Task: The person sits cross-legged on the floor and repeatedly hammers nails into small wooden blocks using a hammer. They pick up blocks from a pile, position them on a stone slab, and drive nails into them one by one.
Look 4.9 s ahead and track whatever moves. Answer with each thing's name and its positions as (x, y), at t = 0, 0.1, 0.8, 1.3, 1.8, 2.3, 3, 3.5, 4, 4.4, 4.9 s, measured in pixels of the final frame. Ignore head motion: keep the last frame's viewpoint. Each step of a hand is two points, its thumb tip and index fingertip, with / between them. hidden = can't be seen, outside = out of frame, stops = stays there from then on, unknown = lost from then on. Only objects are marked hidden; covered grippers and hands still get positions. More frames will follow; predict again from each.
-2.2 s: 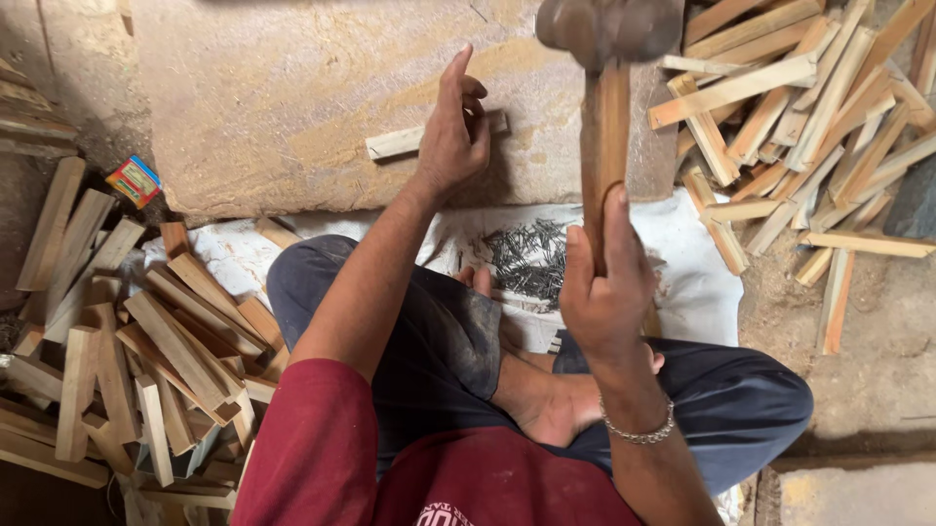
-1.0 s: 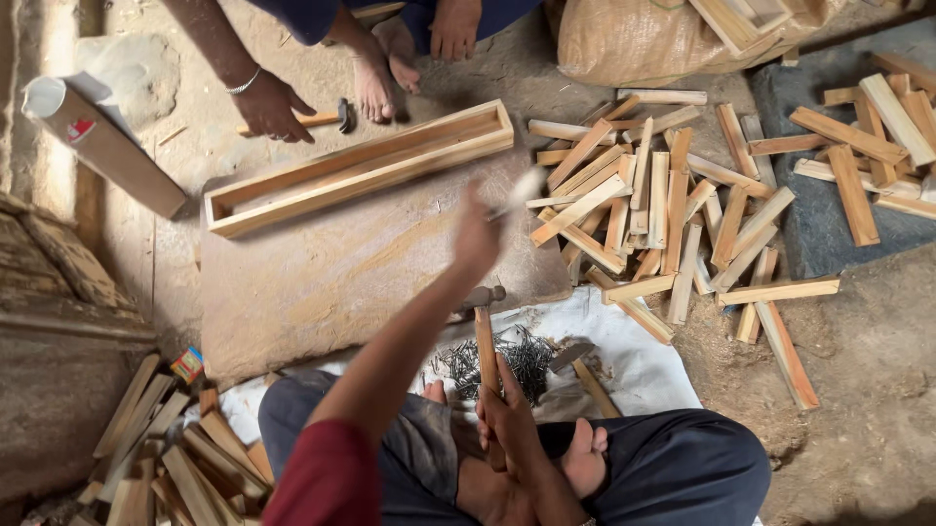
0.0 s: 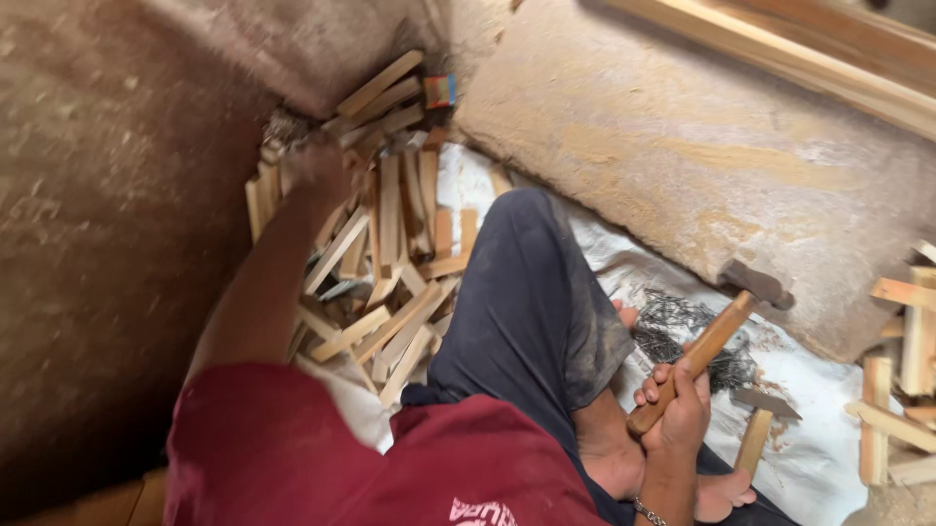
ball-peen hammer with wooden handle: (709, 345) (711, 341) (695, 339) (697, 339) (702, 346) (709, 347) (717, 348) (775, 296) (736, 353) (719, 348) (711, 350)
light wooden block with orange streak: hidden hidden (702, 116) (767, 192) (742, 207) (728, 229) (728, 204) stops
left hand: (362, 176)/(323, 128) (356, 181)/(329, 150) (604, 17)/outside (764, 207)/(781, 180) (682, 207)/(687, 185) (678, 224)/(683, 217) (657, 346)/(663, 341) (671, 350)/(674, 350) (660, 334)/(666, 330) (667, 302)/(679, 298) (722, 207)/(735, 203)
right hand: (687, 362)/(685, 346) (688, 362)/(686, 347) (674, 352)/(671, 339) (670, 360)/(665, 354) (678, 370)/(676, 352) (688, 369)/(686, 347) (685, 368)/(682, 369) (722, 318)/(759, 311) (709, 364)/(709, 366) (682, 369)/(685, 366) (678, 368)/(678, 360)

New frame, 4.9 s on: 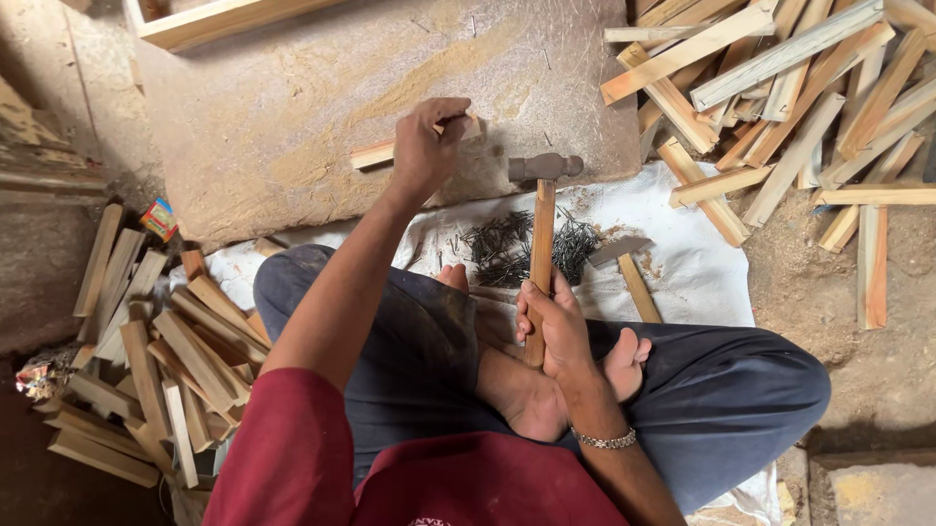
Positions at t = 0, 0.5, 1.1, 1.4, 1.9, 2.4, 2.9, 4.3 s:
ball-peen hammer with wooden handle: (541, 245) (545, 248) (528, 163) (529, 159) (537, 182) (541, 233) (547, 232) (550, 176)
light wooden block with orange streak: (414, 143) (409, 145) (397, 145) (397, 146) (396, 146) (431, 73) (409, 134) (404, 141)
left hand: (460, 122)/(466, 110) (466, 122)/(474, 119) (487, 133)/(463, 75) (492, 133)/(459, 76) (471, 135)/(449, 77) (465, 101)/(471, 59) (390, 141)/(363, 132) (540, 257)/(537, 244)
right hand: (527, 284)/(527, 274) (531, 289)/(531, 277) (522, 236)/(546, 188) (529, 233)/(548, 184) (534, 256)/(556, 210) (528, 279)/(556, 236) (530, 281)/(563, 236) (534, 229)/(563, 184)

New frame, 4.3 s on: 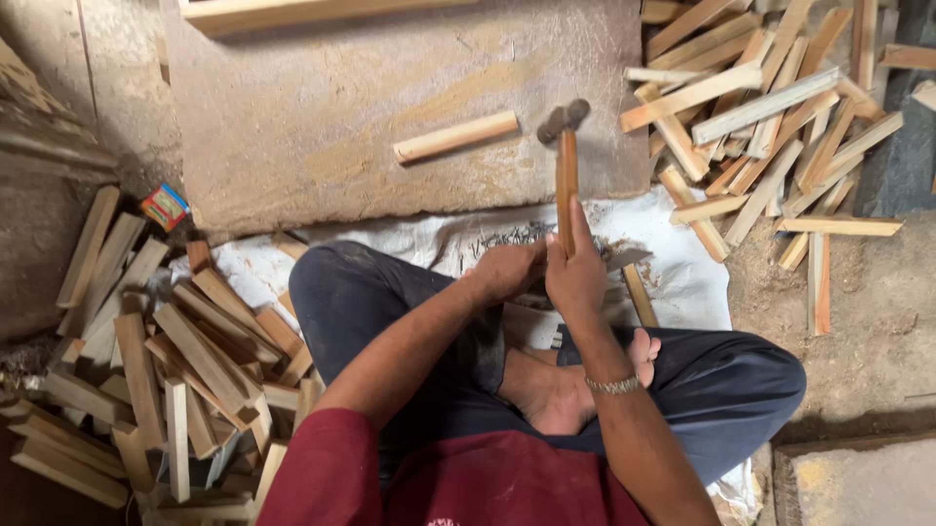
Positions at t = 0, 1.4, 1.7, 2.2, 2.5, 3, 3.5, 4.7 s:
ball-peen hammer with wooden handle: (567, 190) (554, 248) (554, 246) (553, 257) (549, 244) (555, 246) (555, 247) (558, 179)
light wooden block with orange streak: (455, 136) (455, 136) (455, 136) (455, 136) (455, 136) (455, 136) (455, 136) (438, 148)
left hand: (544, 266)/(539, 254) (470, 141)/(473, 138) (479, 163)/(482, 153) (595, 223)/(593, 212) (513, 277)/(513, 266) (522, 270)/(520, 265) (466, 156)/(474, 146) (489, 138)/(470, 86)
right hand: (551, 237)/(578, 198) (542, 286)/(563, 250) (542, 286)/(563, 249) (540, 284)/(561, 244) (535, 287)/(557, 250) (541, 287)/(562, 248) (542, 288)/(563, 251) (549, 243)/(571, 202)

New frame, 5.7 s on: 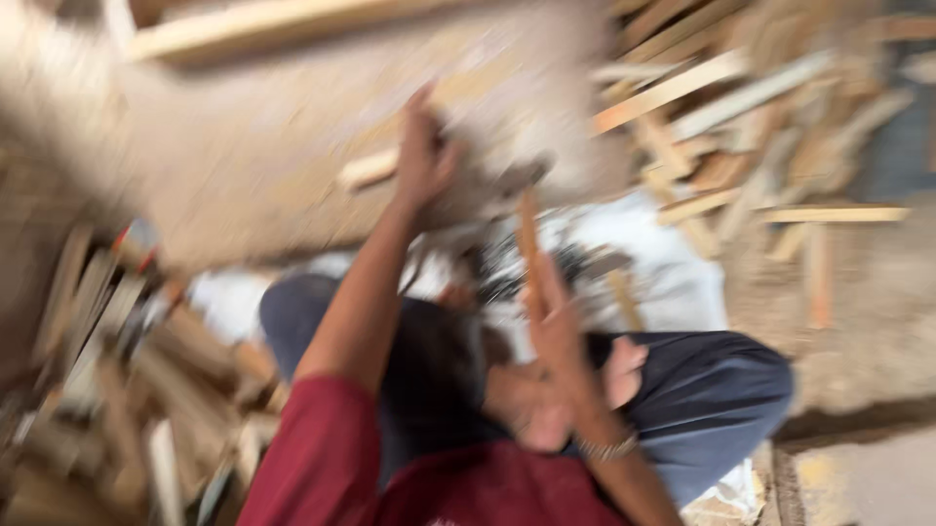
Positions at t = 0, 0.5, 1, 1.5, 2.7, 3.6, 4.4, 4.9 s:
ball-peen hammer with wooden handle: (531, 248) (503, 269) (508, 272) (536, 252) (533, 256) (551, 221) (557, 239) (550, 240)
light wooden block with orange streak: (395, 161) (418, 127) hidden hidden hidden hidden hidden hidden
beige wooden block: hidden hidden hidden hidden (264, 174) (425, 152) stops
left hand: (453, 140)/(437, 119) (388, 149)/(379, 99) (732, 114)/(717, 35) (134, 252)/(119, 261) (223, 150)/(245, 137) (505, 273)/(503, 263) (522, 262)/(518, 257) (490, 238)/(497, 229)
right hand: (527, 291)/(546, 248) (494, 304)/(512, 259) (499, 296)/(516, 254) (528, 285)/(548, 240) (522, 292)/(545, 245) (533, 268)/(564, 226) (540, 281)/(570, 238) (534, 278)/(562, 239)

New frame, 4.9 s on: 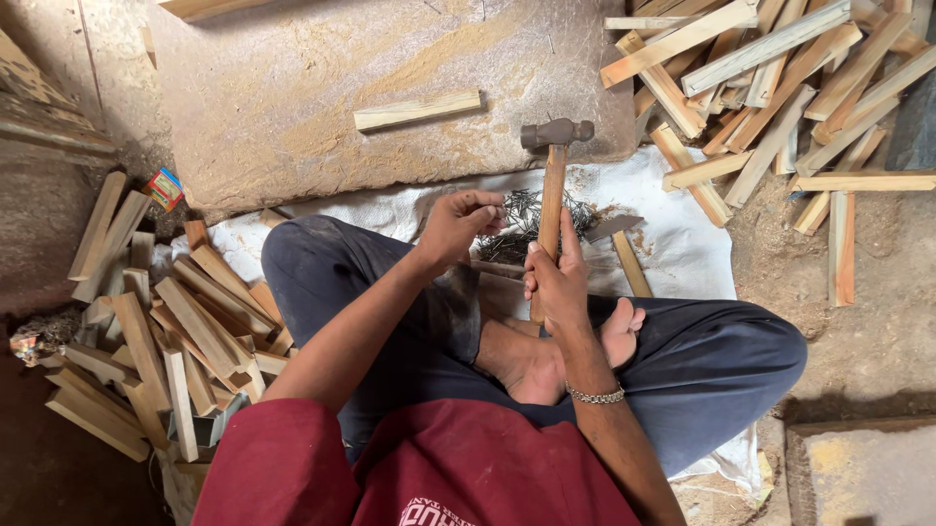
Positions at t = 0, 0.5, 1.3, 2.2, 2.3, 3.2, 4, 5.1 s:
ball-peen hammer with wooden handle: (551, 210) (547, 211) (552, 217) (538, 112) (545, 103) (529, 103) (527, 225) (528, 218)
beige wooden block: (418, 111) (418, 111) (416, 115) (414, 113) (414, 113) (420, 114) (445, 61) (410, 109)
left hand: (492, 208)/(500, 200) (462, 119)/(475, 123) (474, 94)/(478, 90) (488, 110)/(455, 50) (478, 109)/(451, 50) (464, 99)/(459, 62) (460, 75)/(467, 43) (462, 176)/(460, 169)
right hand: (532, 247)/(565, 211) (528, 251)/(561, 213) (533, 261)/(565, 226) (530, 192)/(553, 142) (530, 195)/(557, 144) (519, 185)/(538, 136) (512, 258)/(539, 220) (512, 252)/(540, 214)

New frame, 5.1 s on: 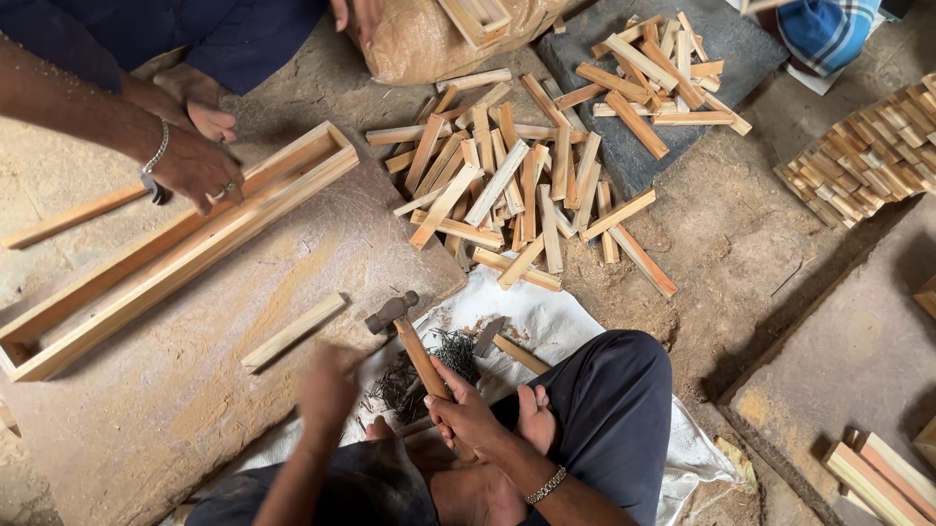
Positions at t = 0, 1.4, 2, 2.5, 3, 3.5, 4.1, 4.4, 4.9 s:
ball-peen hammer with wooden handle: (424, 365) (376, 323) (422, 364) (422, 364) (362, 318) (366, 290) (423, 375) (412, 379) (428, 375)
beige wooden block: (294, 332) (294, 332) (294, 332) (274, 353) (274, 349) (278, 347) (267, 351) (289, 324) hidden
left hand: (357, 363)/(353, 358) (357, 378)/(362, 374) (316, 314)/(314, 303) (323, 314)/(325, 307) (337, 312)/(290, 288) (318, 323)/(277, 292) (309, 323)/(289, 296) (278, 350)/(257, 311) (491, 226)/(446, 180)
right hand: (426, 401)/(433, 357) (395, 369)/(390, 324) (429, 411)/(437, 363) (429, 411)/(438, 364) (387, 370)/(377, 330) (387, 356)/(386, 316) (429, 416)/(435, 365) (415, 416)/(423, 371) (427, 383)/(422, 394)

